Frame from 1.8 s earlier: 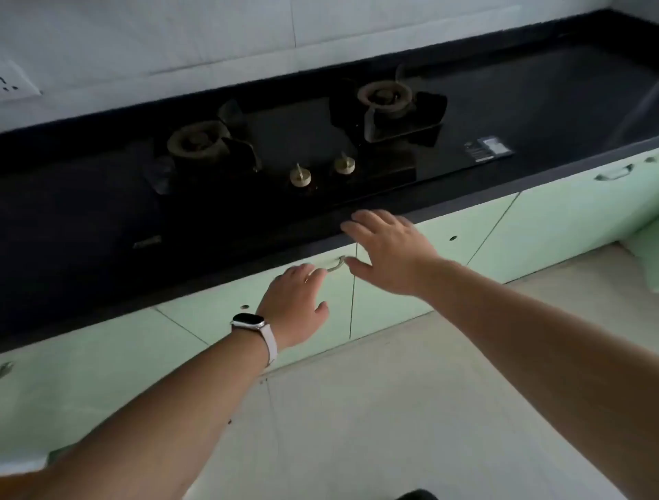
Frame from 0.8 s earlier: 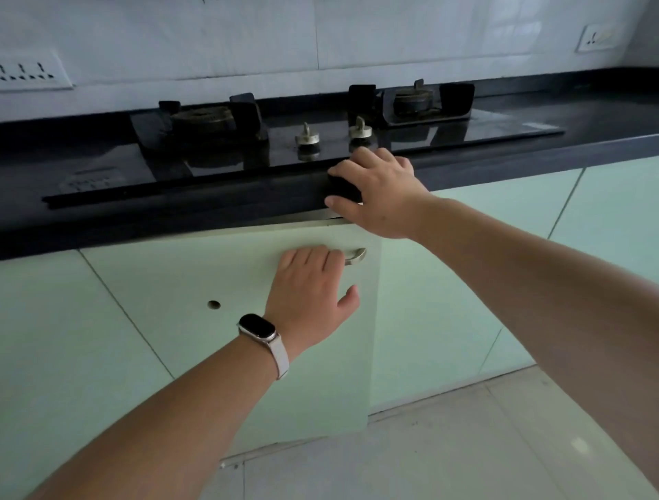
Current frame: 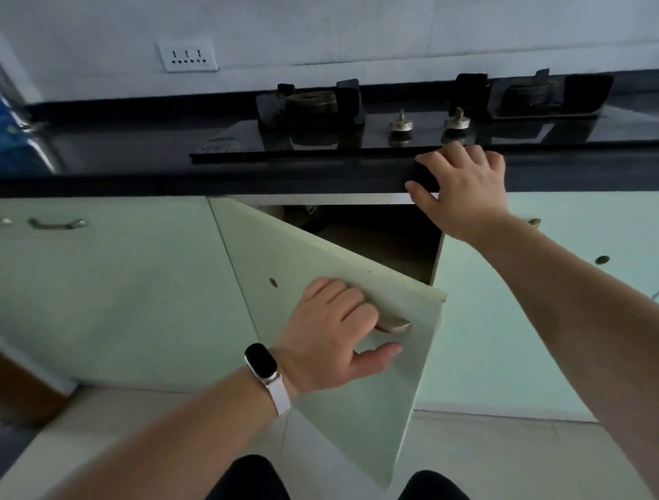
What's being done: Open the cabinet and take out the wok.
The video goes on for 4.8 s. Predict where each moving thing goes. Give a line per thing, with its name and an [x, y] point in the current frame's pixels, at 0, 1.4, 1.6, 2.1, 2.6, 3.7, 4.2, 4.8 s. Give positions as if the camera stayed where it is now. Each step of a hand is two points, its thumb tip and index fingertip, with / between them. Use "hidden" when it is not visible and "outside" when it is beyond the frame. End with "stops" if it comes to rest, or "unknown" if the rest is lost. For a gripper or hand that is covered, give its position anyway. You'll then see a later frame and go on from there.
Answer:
light green cabinet door: [327, 335] [173, 352] stops
black wok: hidden [350, 214] [350, 214] hidden hidden [354, 229] [349, 242] [336, 256]
left hand: [394, 330]/[355, 327] [119, 294]/[128, 287] [267, 234]/[257, 233] [344, 252]/[335, 237] [333, 227]/[318, 220] [337, 296]/[335, 300] [340, 330]/[333, 339] [328, 381]/[318, 381]
right hand: [411, 181]/[422, 156] [411, 188]/[423, 171] [411, 179]/[428, 159] [413, 180]/[424, 158] [413, 180]/[425, 153] [348, 275]/[354, 282] [323, 298]/[328, 305] [313, 343]/[323, 344]

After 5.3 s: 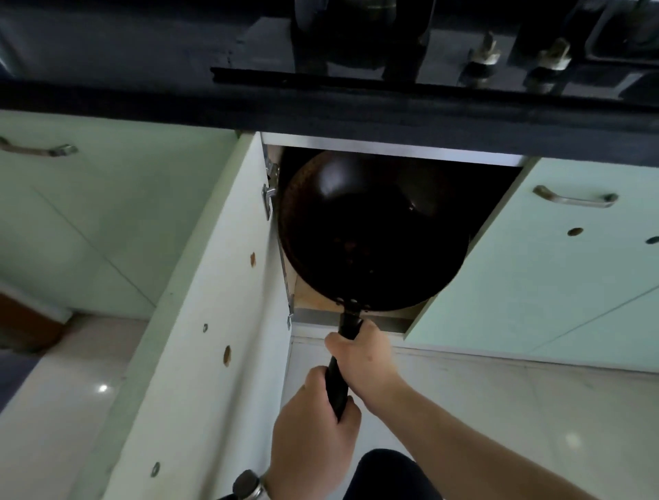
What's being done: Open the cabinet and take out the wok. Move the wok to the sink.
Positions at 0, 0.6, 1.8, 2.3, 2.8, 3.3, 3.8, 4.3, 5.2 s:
black wok: [374, 230] [495, 292] hidden hidden hidden hidden hidden hidden hidden
left hand: [351, 392]/[342, 384] outside unknown
right hand: [334, 343]/[347, 347] outside unknown

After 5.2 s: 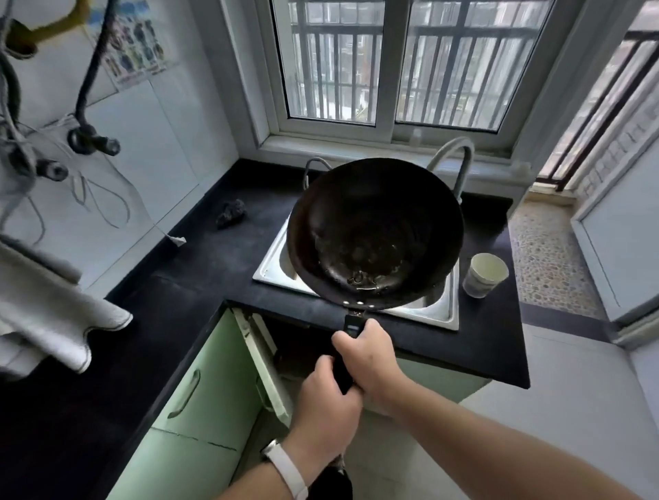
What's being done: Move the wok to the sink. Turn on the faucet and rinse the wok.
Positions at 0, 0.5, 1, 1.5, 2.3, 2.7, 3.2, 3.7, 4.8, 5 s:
black wok: [375, 234] [341, 215] [365, 221] [371, 206] [361, 212] [363, 218] [370, 220] [368, 219] [370, 227] [365, 229]
left hand: [354, 382]/[349, 378] [323, 323]/[313, 323] [335, 315]/[327, 313] [342, 297]/[343, 289] [330, 288]/[323, 290] [330, 290]/[322, 294] [336, 288]/[328, 291] [335, 287]/[327, 291] [340, 296]/[334, 300] [336, 298]/[331, 299]
right hand: [339, 335]/[353, 340] [310, 294]/[322, 298] [329, 289]/[339, 294] [338, 273]/[347, 277] [373, 269]/[377, 277] [424, 214]/[429, 206] [415, 216]/[422, 208] [406, 221]/[415, 206] [332, 280]/[336, 294] [324, 281]/[332, 294]

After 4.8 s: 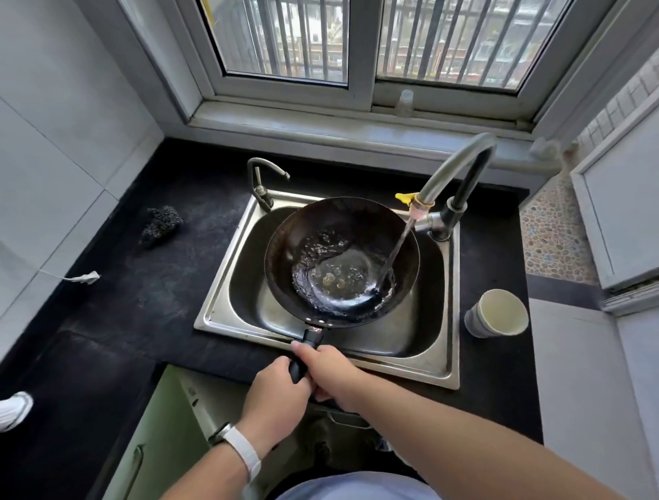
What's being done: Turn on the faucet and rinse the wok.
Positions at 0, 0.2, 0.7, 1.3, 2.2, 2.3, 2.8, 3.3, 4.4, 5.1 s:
black wok: [342, 262] [335, 266] [334, 261] [343, 271] [339, 288] [337, 286] [342, 293] [341, 289] [340, 283] [341, 282]
left hand: [303, 375]/[296, 384] [298, 377]/[291, 381] [292, 375]/[288, 380] [304, 383]/[304, 386] [291, 399]/[284, 403] [286, 398]/[277, 404] [284, 398]/[275, 403] [276, 382]/[267, 386] [287, 398]/[280, 404] [294, 391]/[286, 393]
right hand: [293, 345]/[299, 366] [282, 346]/[293, 367] [280, 346]/[291, 362] [293, 352]/[303, 369] [278, 367]/[299, 388] [280, 375]/[304, 385] [291, 395]/[279, 376] [282, 381]/[271, 364] [296, 382]/[294, 361] [301, 374]/[301, 354]

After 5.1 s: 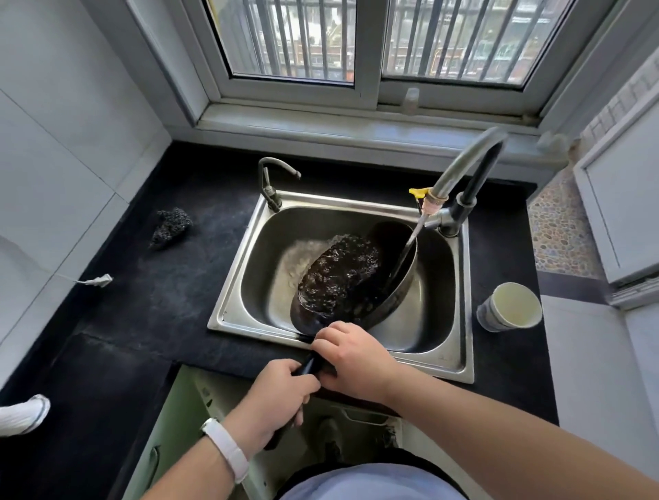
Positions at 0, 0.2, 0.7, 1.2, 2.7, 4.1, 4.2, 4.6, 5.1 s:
black wok: [355, 278] [361, 283] [366, 267] [378, 254] [376, 257] [369, 277] [371, 279] [376, 276] [369, 256]
left hand: [312, 387]/[305, 389] [323, 384]/[317, 386] [327, 365]/[322, 366] [336, 363]/[333, 358] [307, 366]/[311, 364] [312, 383]/[303, 383] [316, 386]/[310, 386] [323, 387]/[322, 385] [324, 378]/[322, 376]
right hand: [318, 370]/[317, 351] [330, 369]/[325, 347] [330, 351]/[325, 330] [334, 340]/[328, 323] [326, 338]/[309, 325] [322, 340]/[333, 360] [315, 335]/[323, 359] [316, 335]/[325, 355] [316, 327]/[332, 347]

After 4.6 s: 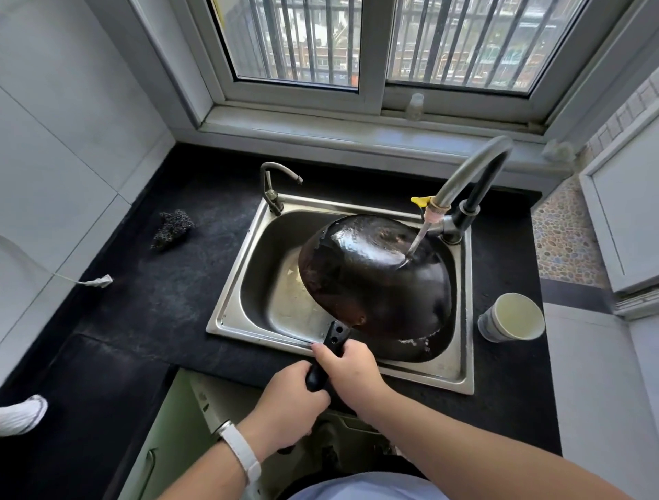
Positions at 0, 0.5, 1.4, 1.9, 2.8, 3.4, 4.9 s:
black wok: [376, 285] [369, 264] [372, 254] [381, 300] [392, 288] [410, 281] [346, 299]
left hand: [319, 396]/[319, 394] [321, 387]/[319, 386] [317, 374]/[314, 372] [293, 409]/[295, 401] [314, 334]/[309, 335] [344, 311]/[334, 316] [280, 397]/[270, 404]
right hand: [314, 343]/[323, 364] [314, 335]/[330, 356] [313, 334]/[319, 356] [300, 354]/[311, 386] [326, 300]/[325, 324] [352, 290]/[349, 311] [273, 363]/[289, 385]

